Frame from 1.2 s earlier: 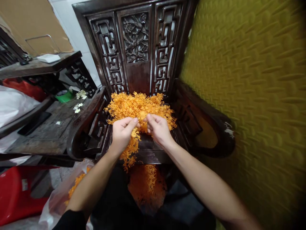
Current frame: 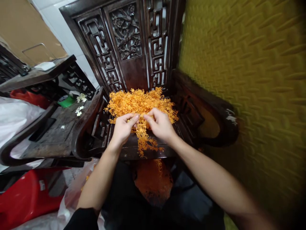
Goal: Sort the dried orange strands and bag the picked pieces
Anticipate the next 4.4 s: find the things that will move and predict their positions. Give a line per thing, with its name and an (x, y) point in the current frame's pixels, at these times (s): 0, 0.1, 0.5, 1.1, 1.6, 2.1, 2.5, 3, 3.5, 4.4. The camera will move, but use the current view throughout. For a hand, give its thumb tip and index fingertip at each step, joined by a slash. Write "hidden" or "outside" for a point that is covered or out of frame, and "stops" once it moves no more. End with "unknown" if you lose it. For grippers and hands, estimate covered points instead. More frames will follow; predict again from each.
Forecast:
orange branching sprig: (143, 134) (134, 136) (141, 119) (130, 120) (134, 123) (136, 126) (138, 119) (131, 123) (151, 128) (144, 110)
small handful of orange pieces: hidden (182, 99) (159, 114) (162, 118) (164, 118) (159, 122) hidden hidden hidden hidden
left hand: (138, 115)/(138, 117) (132, 114)/(132, 116) (134, 112)/(135, 111) (118, 111)/(115, 112) (130, 120)/(120, 114) (132, 114)/(122, 112) (132, 115)/(118, 113) (129, 114)/(118, 112) (136, 144)/(142, 128) (144, 123)/(142, 122)
right hand: (149, 112)/(151, 115) (168, 98)/(170, 104) (151, 114)/(148, 108) (162, 116)/(160, 124) (161, 109)/(162, 115) (153, 116)/(147, 112) (149, 117)/(150, 123) (137, 127)/(140, 131) (155, 111)/(160, 116) (149, 115)/(150, 115)

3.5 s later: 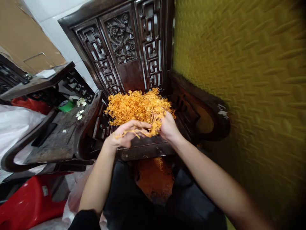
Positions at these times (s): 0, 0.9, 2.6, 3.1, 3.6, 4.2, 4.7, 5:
orange branching sprig: (148, 127) (141, 110) (138, 127) (134, 123) (134, 120) (127, 120) (132, 120) (115, 110)
small handful of orange pieces: hidden hidden hidden hidden hidden (159, 127) (149, 125) (161, 112)
left hand: (134, 142)/(140, 127) (142, 123)/(140, 122) unknown
right hand: (151, 111)/(157, 115) (146, 115)/(147, 115) (139, 136)/(136, 137) (140, 114)/(143, 116) (143, 113)/(143, 112) (151, 113)/(151, 117) (139, 131)/(139, 116) (164, 111)/(165, 118)

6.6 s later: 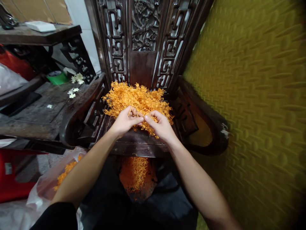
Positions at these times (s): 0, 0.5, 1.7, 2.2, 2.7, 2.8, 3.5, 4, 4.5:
orange branching sprig: (142, 119) (133, 123) (136, 115) (119, 104) (147, 127) (147, 139) (146, 126) (146, 131) (154, 124)
small handful of orange pieces: hidden hidden hidden hidden hidden hidden hidden (188, 116) (180, 112)
left hand: (145, 119)/(134, 116) (137, 113)/(126, 111) (135, 105)/(126, 110) (121, 105)/(118, 93) (144, 116)/(141, 129) (150, 125)/(146, 136) (146, 120)/(139, 120) (140, 118)/(133, 117) (149, 128)/(142, 126)

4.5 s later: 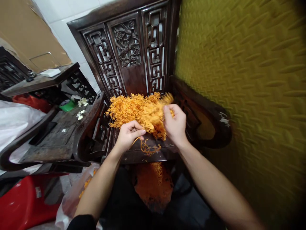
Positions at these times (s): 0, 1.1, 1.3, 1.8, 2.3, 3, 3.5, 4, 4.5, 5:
orange branching sprig: (151, 128) (143, 137) (141, 135) (141, 128) (147, 127) (141, 128) (143, 132) (149, 123) (144, 125) (145, 132)
small handful of orange pieces: (172, 112) (171, 113) (167, 117) (159, 129) (160, 127) (162, 124) (180, 108) (161, 121) (155, 122) (170, 107)
left hand: (146, 132)/(140, 132) (142, 130)/(137, 130) (139, 126)/(135, 127) (140, 128)/(136, 127) (149, 130)/(142, 137) (144, 128)/(137, 131) (147, 133)/(142, 135) (150, 136)/(138, 139) (145, 134)/(133, 137) (145, 136)/(130, 138)
right hand: (166, 106)/(164, 110) (171, 99)/(171, 106) (162, 110)/(162, 109) (150, 118)/(147, 116) (155, 108)/(157, 114) (156, 116)/(153, 112) (175, 100)/(178, 104) (161, 105)/(161, 109) (153, 109)/(149, 117) (167, 99)/(168, 104)

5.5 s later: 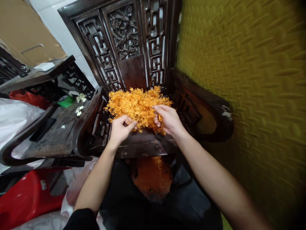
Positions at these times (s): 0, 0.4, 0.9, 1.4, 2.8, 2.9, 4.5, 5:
orange branching sprig: (137, 121) (131, 123) (134, 123) (129, 120) (142, 121) (141, 121) (142, 126) (141, 128)
small handful of orange pieces: (160, 119) hidden hidden hidden hidden hidden (164, 109) (158, 116)
left hand: (137, 122)/(127, 128) (130, 118)/(121, 124) (131, 120)/(121, 126) (131, 119)/(121, 125) (142, 127)/(128, 133) (142, 127)/(128, 132) (143, 136)/(128, 137) (141, 136)/(125, 136)
right hand: (154, 107)/(153, 108) (148, 112)/(148, 110) (143, 125)/(144, 121) (145, 104)/(145, 106) (146, 107)/(147, 110) (147, 106)/(148, 110) (154, 104)/(157, 108) (148, 117)/(150, 116)

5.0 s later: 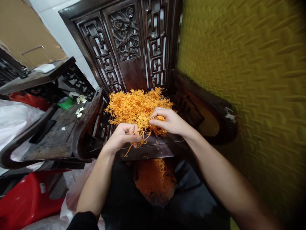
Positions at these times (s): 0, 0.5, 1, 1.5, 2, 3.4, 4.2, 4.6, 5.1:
orange branching sprig: (143, 131) (145, 133) (142, 137) (144, 132) (126, 146) (133, 129) (128, 125) (131, 127) (105, 124)
small handful of orange pieces: (160, 119) hidden hidden hidden (167, 116) (159, 121) (165, 115) (147, 140) (161, 127)
left hand: (143, 140)/(127, 140) (147, 142)/(129, 139) (142, 148)/(126, 143) (148, 152)/(130, 149) (131, 132)/(120, 137) (113, 111)/(111, 124) (107, 111)/(107, 125) (106, 111)/(108, 127) (89, 119)/(94, 133)
right hand: (150, 120)/(152, 119) (158, 98)/(159, 104) (152, 112)/(149, 118) (150, 108)/(154, 112) (159, 107)/(157, 105) (148, 115)/(150, 124) (158, 112)/(159, 112) (135, 129)/(142, 139) (149, 119)/(152, 122)

